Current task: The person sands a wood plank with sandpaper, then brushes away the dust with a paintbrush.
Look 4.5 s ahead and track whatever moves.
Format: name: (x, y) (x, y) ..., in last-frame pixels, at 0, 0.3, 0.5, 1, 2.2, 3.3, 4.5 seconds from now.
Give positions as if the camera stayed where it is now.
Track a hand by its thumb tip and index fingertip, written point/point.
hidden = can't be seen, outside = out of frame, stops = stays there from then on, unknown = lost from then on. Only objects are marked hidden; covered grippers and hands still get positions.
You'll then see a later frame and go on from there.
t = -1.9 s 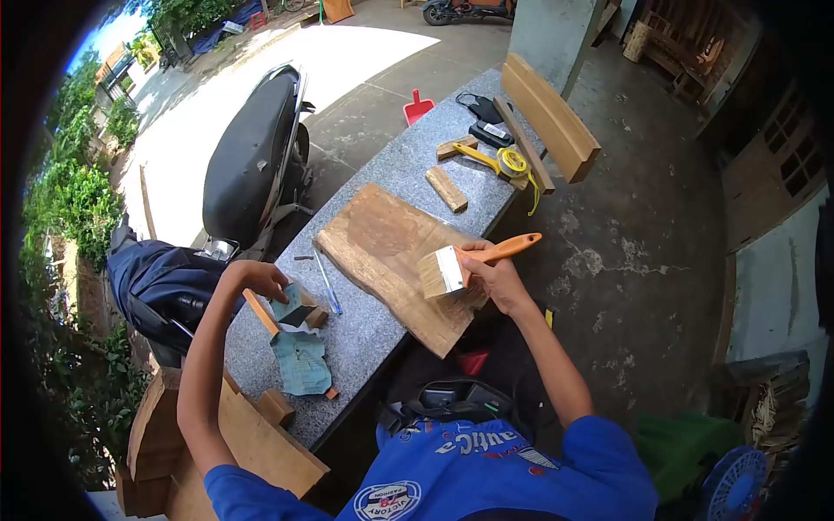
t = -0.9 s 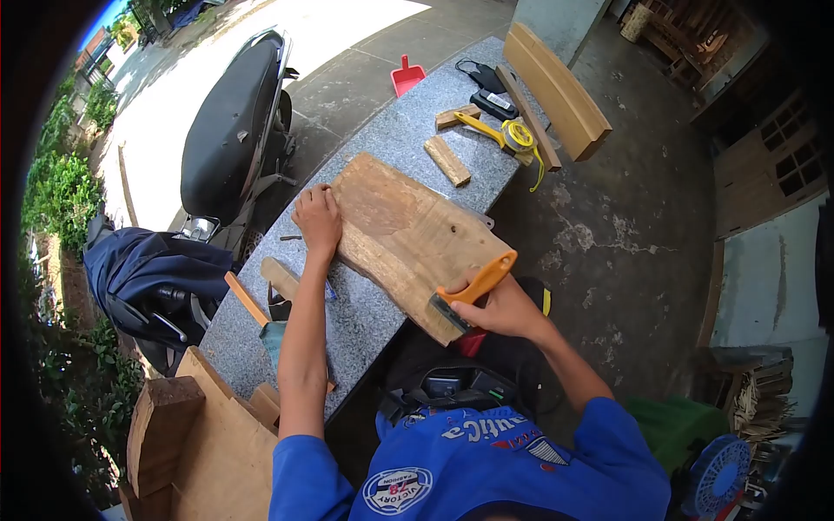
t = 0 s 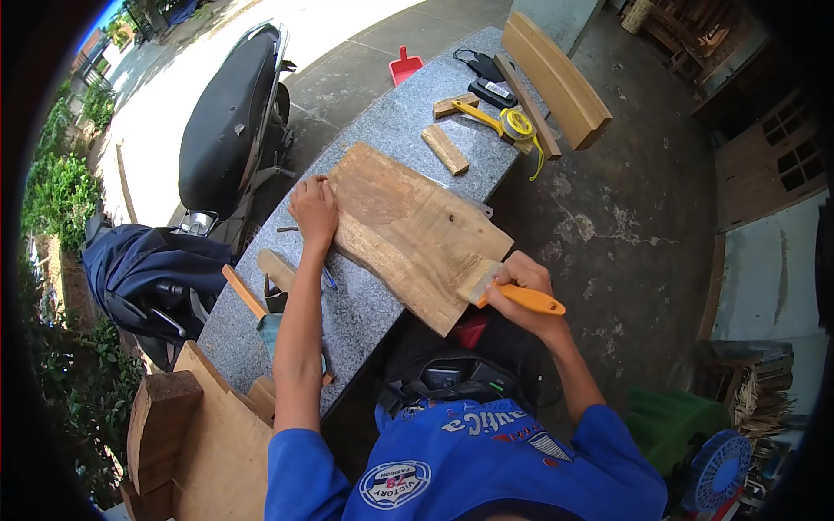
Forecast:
orange-handled paintbrush: (506, 292) (542, 250) (487, 301) (450, 297) (469, 260) (452, 211) (311, 199)
left hand: (325, 183)/(323, 180) (324, 183)/(322, 180) (322, 181)/(321, 180) (322, 181)/(320, 180) (320, 182)/(321, 180) (427, 251)/(442, 229) (315, 198)/(330, 178)
right hand: (490, 285)/(505, 286) (516, 249)/(535, 255) (465, 311)/(462, 295) (431, 308)/(427, 298) (457, 264)/(454, 255) (429, 229)/(447, 211) (490, 251)/(491, 245)

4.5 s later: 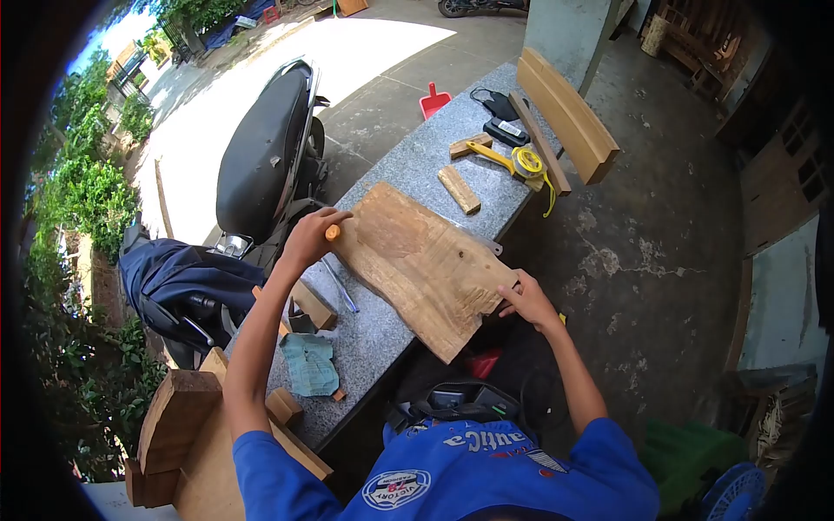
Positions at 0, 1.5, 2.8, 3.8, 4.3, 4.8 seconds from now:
orange-handled paintbrush: (334, 233) (340, 183) (358, 176) (440, 288) (378, 272) (377, 288)
left hand: (337, 233)/(350, 216) (345, 191)/(352, 175) (369, 186)/(371, 173) (447, 320)/(470, 299) (399, 293)/(415, 264) (389, 302)/(408, 280)

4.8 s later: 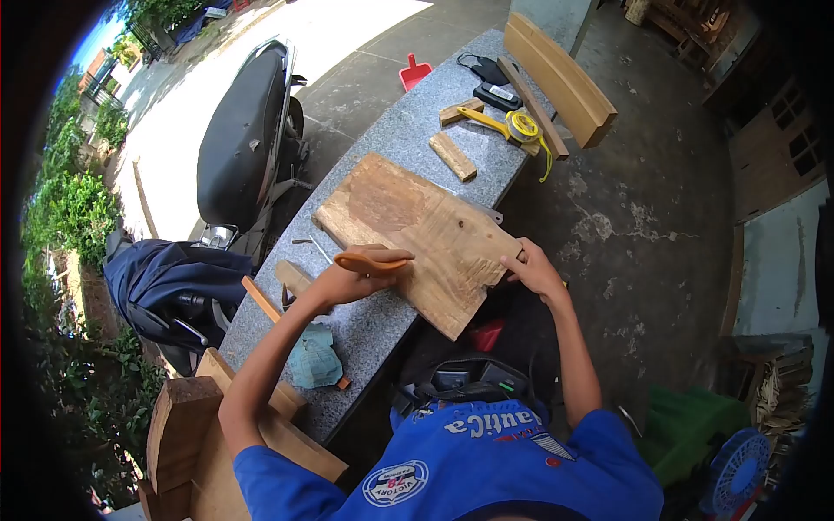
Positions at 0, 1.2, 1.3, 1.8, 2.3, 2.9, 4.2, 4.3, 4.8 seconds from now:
orange-handled paintbrush: (375, 266) (461, 281) (465, 272) (507, 276) (497, 284) (509, 273) (527, 213) (515, 228) (499, 208)
left hand: (389, 279)/(408, 254) (459, 315)/(456, 297) (449, 298)/(452, 285) (366, 196)/(354, 177) (365, 196)/(353, 180) (363, 196)/(352, 183) stops
right hand: (500, 257)/(505, 250) (455, 322)/(443, 281) (443, 298)/(438, 279) (475, 289)/(471, 272) (473, 296)/(467, 279) (491, 285)/(486, 269) (513, 206)/(516, 206) (493, 221)/(499, 223) (480, 207)/(491, 212)

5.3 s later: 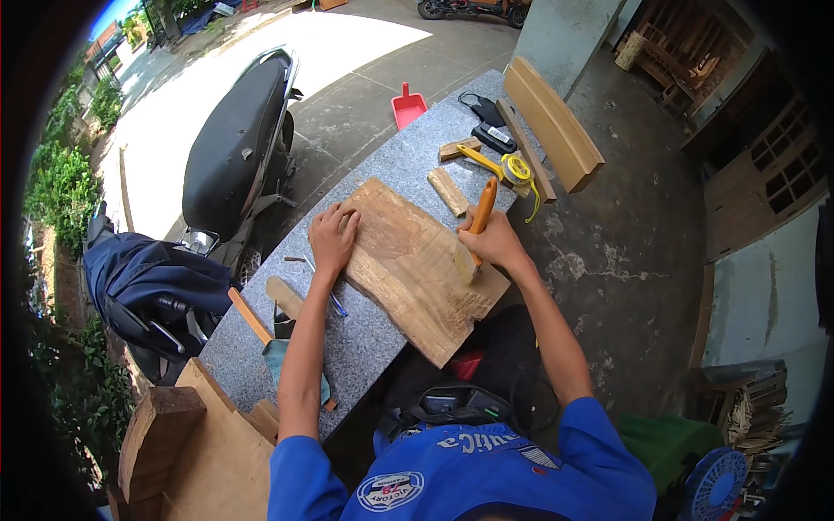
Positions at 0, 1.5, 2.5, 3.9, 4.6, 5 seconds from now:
orange-handled paintbrush: (477, 229) (382, 237) (538, 325) (459, 172) stops
yellow tape measure: (516, 169) (516, 169) (516, 169) (511, 164) (476, 222) (473, 304)
left hand: (356, 217)/(351, 211) (325, 211)/(334, 205) (347, 215)/(335, 207) (402, 186)/(393, 174) (425, 210)/(433, 208) (432, 268)/(427, 265)
right hand: (462, 232)/(471, 233) (367, 250)/(369, 246) (526, 312)/(517, 307) (495, 174)/(519, 151) (467, 249)/(480, 176) (471, 336)/(456, 273)

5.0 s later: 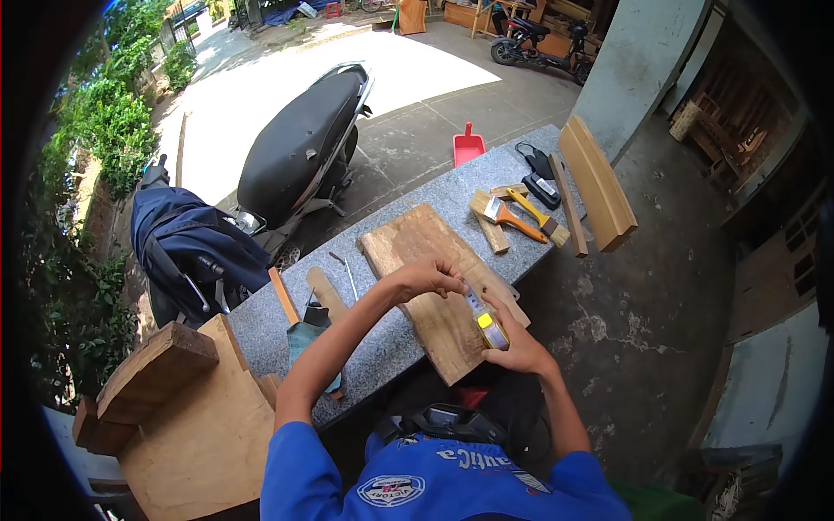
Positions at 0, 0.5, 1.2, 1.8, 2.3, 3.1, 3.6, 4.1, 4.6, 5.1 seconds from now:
yellow tape measure: (493, 331) (520, 396) (494, 380) (493, 379) (493, 378) (516, 404) (533, 392) (550, 376) (543, 364) (536, 352)
left hand: (464, 291)/(460, 287) (378, 224)/(374, 226) (382, 231)/(378, 227) (383, 231)/(379, 228) (383, 231)/(380, 230) (384, 230)/(381, 229) (388, 219)/(380, 230) (416, 196)/(415, 193) (426, 204)/(420, 200) (427, 203)/(420, 201)
right hand: (484, 358)/(484, 299) (516, 415)/(498, 379) (488, 399)/(475, 375) (482, 398)/(474, 373) (480, 395)/(473, 376) (506, 402)/(494, 390) (522, 382)/(509, 375) (543, 360)/(527, 364) (537, 351)/(526, 358) (528, 339)/(516, 345)

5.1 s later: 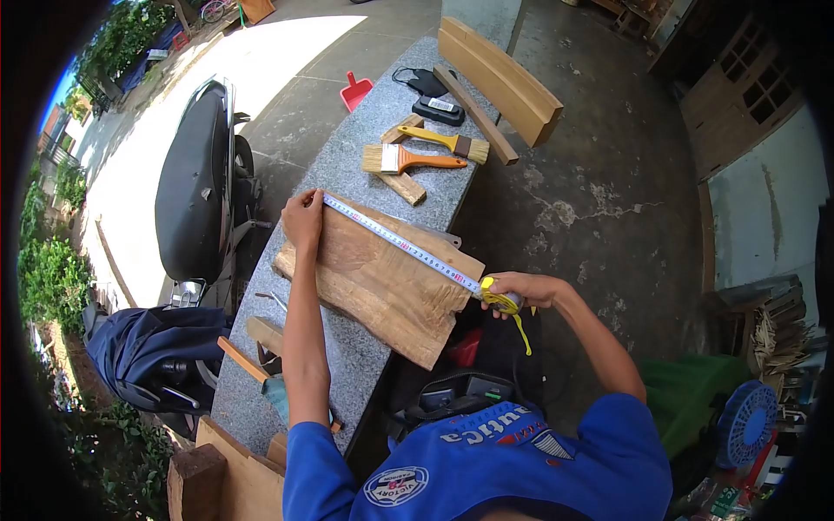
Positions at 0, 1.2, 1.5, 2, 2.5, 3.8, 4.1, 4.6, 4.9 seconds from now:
wide wood plank: (386, 276) (386, 276) (386, 276) (386, 276) (375, 264) (362, 261) (366, 268) (359, 274) (359, 274)
yellow tape measure: (502, 298) (511, 309) (516, 327) (508, 338) (550, 322) (551, 351) (551, 355) (537, 326) (557, 274)
left hand: (318, 191)/(312, 191) (317, 191)/(312, 193) (318, 192)/(312, 191) (318, 202)/(300, 184) (456, 329)/(471, 277) (344, 145)/(324, 170) (345, 169)/(330, 174) (305, 242)/(309, 243) (306, 311)/(306, 307)
right hand: (488, 289)/(480, 296) (492, 301)/(483, 302) (499, 318)/(486, 313) (497, 326)/(479, 325) (562, 303)/(532, 291) (563, 338)/(537, 321) (557, 346)/(531, 333) (531, 328)/(505, 317) (547, 275)/(524, 283)

